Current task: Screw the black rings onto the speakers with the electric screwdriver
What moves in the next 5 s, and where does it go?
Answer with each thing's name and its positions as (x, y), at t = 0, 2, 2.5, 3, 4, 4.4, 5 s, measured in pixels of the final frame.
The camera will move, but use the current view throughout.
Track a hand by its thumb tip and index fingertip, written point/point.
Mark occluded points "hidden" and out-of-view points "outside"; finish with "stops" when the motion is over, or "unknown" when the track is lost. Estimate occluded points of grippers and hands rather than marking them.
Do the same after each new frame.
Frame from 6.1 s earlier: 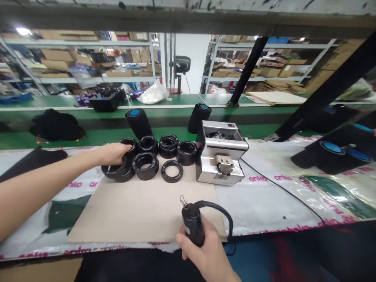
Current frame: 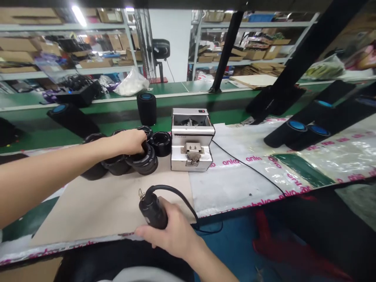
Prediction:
black electric screwdriver: (153, 211) hidden hidden (176, 191) (123, 214) (128, 214) (124, 214)
black speaker with blue end: (73, 121) (73, 121) hidden hidden (87, 201) (72, 205) (85, 200)
left hand: (139, 151)/(141, 150) (56, 141)/(64, 143) unknown

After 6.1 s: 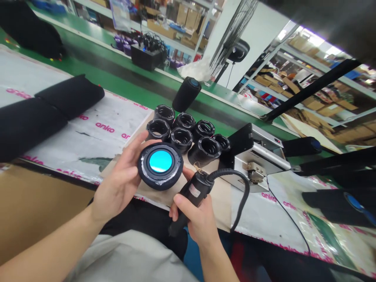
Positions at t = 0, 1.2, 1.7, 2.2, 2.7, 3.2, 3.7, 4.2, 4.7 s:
black electric screwdriver: (191, 200) (190, 199) (189, 196) (188, 197) (188, 197) (208, 194) (211, 195) (240, 203) (233, 166)
black speaker with blue end: (160, 166) (166, 167) (164, 168) (161, 170) (161, 171) (165, 176) (167, 187) (158, 190) (167, 166)
left hand: (143, 164)/(148, 134) (162, 187)/(163, 139) (146, 147)/(161, 141) (148, 143)/(163, 144) (146, 158)/(164, 145) (164, 204)/(163, 146) (169, 215)/(173, 156) (153, 199)/(173, 160) (173, 181)/(173, 140)
right hand: (172, 193)/(180, 168) (173, 190)/(178, 167) (174, 187)/(179, 168) (172, 187)/(177, 167) (174, 189)/(177, 167) (187, 192)/(187, 164) (190, 195)/(189, 173) (226, 183)/(216, 175) (213, 160)/(224, 142)

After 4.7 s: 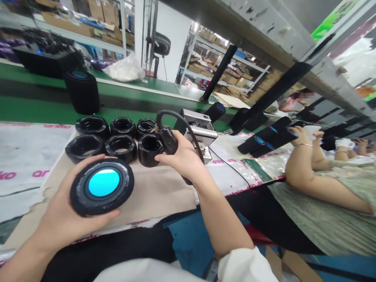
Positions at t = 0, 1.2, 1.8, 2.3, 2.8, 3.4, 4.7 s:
black electric screwdriver: (175, 153) (171, 149) (161, 167) (142, 161) (137, 169) (139, 171) (224, 171)
black speaker with blue end: (103, 186) (108, 186) (108, 187) (106, 185) (103, 187) (104, 185) (111, 192)
black plastic ring: (150, 143) (150, 138) (108, 180) (101, 181) (102, 184) (102, 182) (108, 190)
left hand: (118, 197)/(101, 155) (125, 200)/(102, 155) (123, 201)/(108, 173) (121, 202)/(78, 153) (122, 210)/(72, 148) (124, 208)/(81, 146) (125, 200)/(117, 164)
right hand: (156, 156)/(161, 135) (146, 154)/(155, 128) (120, 201)/(125, 143) (115, 200)/(107, 145) (105, 218)/(108, 150) (106, 214)/(110, 155) (212, 160)/(217, 158)

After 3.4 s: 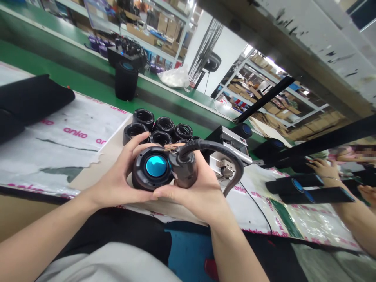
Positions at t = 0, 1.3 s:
black electric screwdriver: (184, 168) (262, 202)
black plastic ring: (154, 166) (150, 173)
left hand: (158, 194)/(150, 132) (160, 188)/(161, 155)
right hand: (151, 193)/(165, 147) (253, 186)/(255, 186)

